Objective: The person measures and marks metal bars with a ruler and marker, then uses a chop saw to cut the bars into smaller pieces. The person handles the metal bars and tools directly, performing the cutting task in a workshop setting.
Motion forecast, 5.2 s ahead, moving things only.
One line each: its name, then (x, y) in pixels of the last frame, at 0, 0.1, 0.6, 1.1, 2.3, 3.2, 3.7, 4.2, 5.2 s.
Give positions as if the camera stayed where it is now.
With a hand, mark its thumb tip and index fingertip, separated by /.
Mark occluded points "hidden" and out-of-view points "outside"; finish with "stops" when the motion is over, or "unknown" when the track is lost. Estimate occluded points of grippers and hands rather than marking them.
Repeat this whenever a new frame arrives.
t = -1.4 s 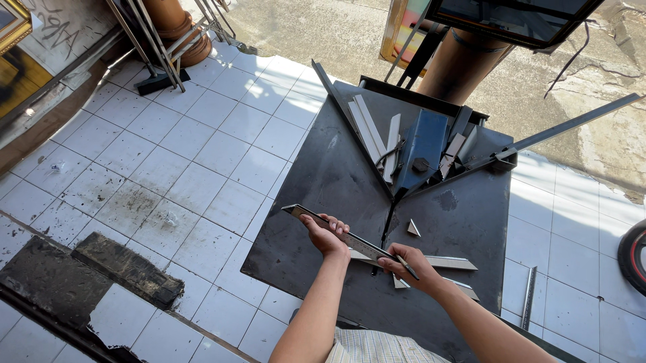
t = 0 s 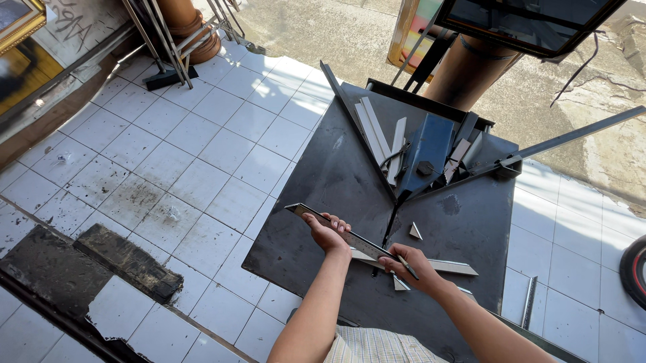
mitred frame bar, black with beige back: (355, 239) (356, 240) (355, 238) (354, 236) (353, 237) (361, 239) (367, 245) stops
long steel ruler: (396, 267) (396, 268) (396, 268) (395, 267) (393, 267) (440, 289) (443, 289) (439, 291) (436, 289)
black marker pen: (408, 267) (408, 268) (407, 267) (406, 267) (404, 269) (418, 255) (446, 253) (433, 248) (434, 250)
right hand: (381, 258)/(387, 264) (380, 257)/(387, 263) (380, 256)/(385, 262) (379, 256)/(385, 262) (376, 259)/(384, 264) (399, 235)/(388, 237) (420, 234)/(407, 244) (407, 241)/(403, 258) (408, 243)/(406, 261)

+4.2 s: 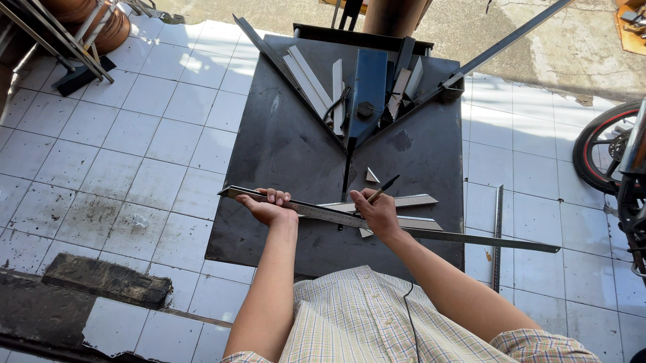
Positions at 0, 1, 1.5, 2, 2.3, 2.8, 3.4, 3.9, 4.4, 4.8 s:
long steel ruler: (392, 230) (389, 229) (389, 228) (389, 227) (390, 227) (393, 226) (395, 225) (401, 225) stops

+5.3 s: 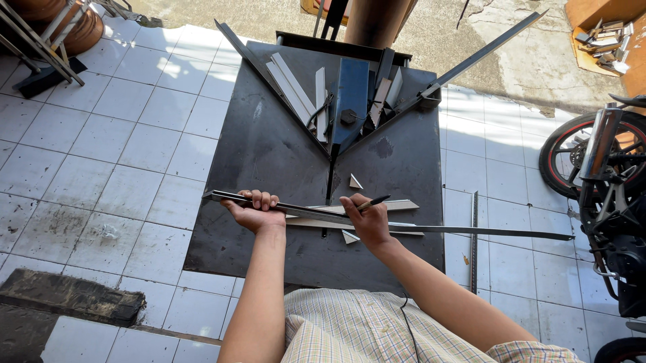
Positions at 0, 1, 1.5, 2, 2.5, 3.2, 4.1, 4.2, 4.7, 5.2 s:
mitred frame bar, black with beige back: (305, 210) (307, 210) (296, 216) (165, 179) (288, 183) (296, 158) (369, 149) (368, 148) (369, 139) (369, 137)
long steel ruler: (392, 227) (394, 229) (384, 238) (376, 255) (391, 243) stops
black marker pen: (370, 203) (369, 200) (366, 217) (352, 246) (340, 195) (353, 196) (349, 118) stops
left hand: (225, 197)/(248, 197) (226, 194)/(250, 195) (209, 215)/(235, 208) (100, 180)/(135, 172) (232, 165)/(252, 164) (252, 116)/(273, 122) (284, 163)/(279, 146) (287, 167)/(284, 145) (298, 165)/(290, 139) (298, 161)/(291, 137)
right hand: (344, 196)/(349, 212) (344, 196)/(349, 214) (355, 208)/(361, 220) (341, 239)/(346, 243) (333, 203)/(332, 194) (373, 215)/(373, 212) (362, 156)/(379, 148) (361, 155)/(376, 140) (357, 149)/(377, 132) (350, 157)/(366, 139)

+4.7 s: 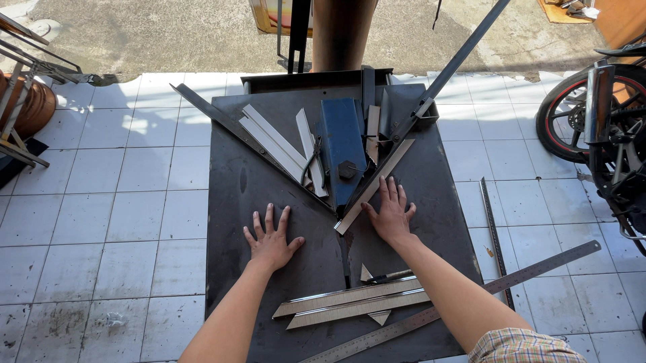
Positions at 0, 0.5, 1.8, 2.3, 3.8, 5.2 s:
left hand: (303, 237)/(287, 208) (303, 234)/(288, 206) (320, 243)/(311, 244) (313, 267)/(305, 265) (300, 236)/(291, 221) (301, 236)/(293, 213)
right hand: (364, 202)/(381, 177) (358, 212)/(370, 185) (363, 199)/(369, 187) (373, 207)/(371, 203) (363, 205)/(366, 191) (362, 216)/(368, 188)

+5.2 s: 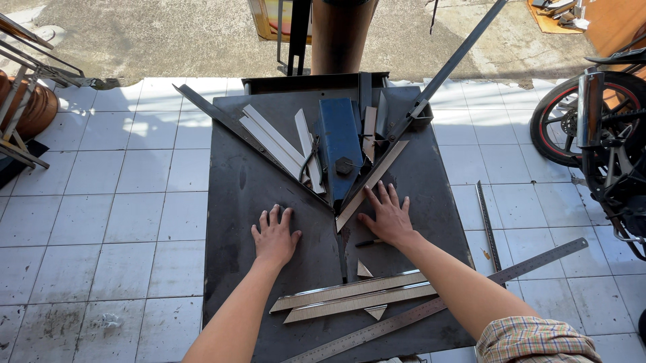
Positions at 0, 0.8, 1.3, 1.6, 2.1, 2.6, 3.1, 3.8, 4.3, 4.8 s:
mitred frame bar, black with beige back: (370, 184) (369, 175) (366, 157) (371, 178) stops
black marker pen: (369, 242) (369, 242) (369, 242) (369, 242) (369, 242) (369, 242) (376, 249) (396, 259) stops
small dark offcut: hidden hidden (326, 230) (326, 230) (276, 254) (241, 248) stops
left hand: (299, 233)/(290, 211) (300, 227)/(291, 202) (298, 210)/(289, 185) (300, 233)/(291, 211) (325, 268)/(332, 265) (293, 239)/(294, 223) (297, 236)/(295, 217) stops
right hand: (358, 213)/(364, 186) (366, 207)/(361, 182) (364, 191)/(357, 167) (370, 213)/(361, 188) (372, 215)/(363, 192) (370, 201)/(364, 193) (378, 249)/(371, 243) (362, 210)/(361, 188) stops

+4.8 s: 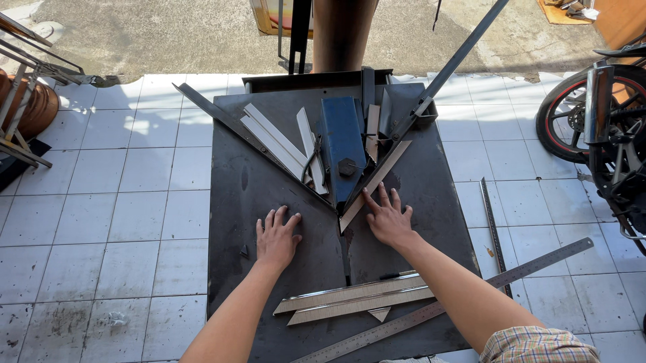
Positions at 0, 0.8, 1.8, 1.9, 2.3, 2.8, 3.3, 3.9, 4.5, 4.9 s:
mitred frame bar, black with beige back: (374, 184) (373, 169) (378, 194) (379, 194) (378, 196) (377, 191) (375, 188) (374, 185) (370, 156) (373, 184)
left hand: (299, 237)/(298, 218) (298, 222)/(297, 203) (300, 238)/(299, 217) stops
right hand: (370, 214)/(364, 190) (368, 200)/(361, 177) (372, 211)/(371, 206) (374, 210)/(371, 206) (374, 211)/(369, 208) (372, 214)/(370, 195) (370, 209)/(370, 189) (378, 216)/(366, 193) (374, 189)/(361, 167) (378, 218)/(366, 194)

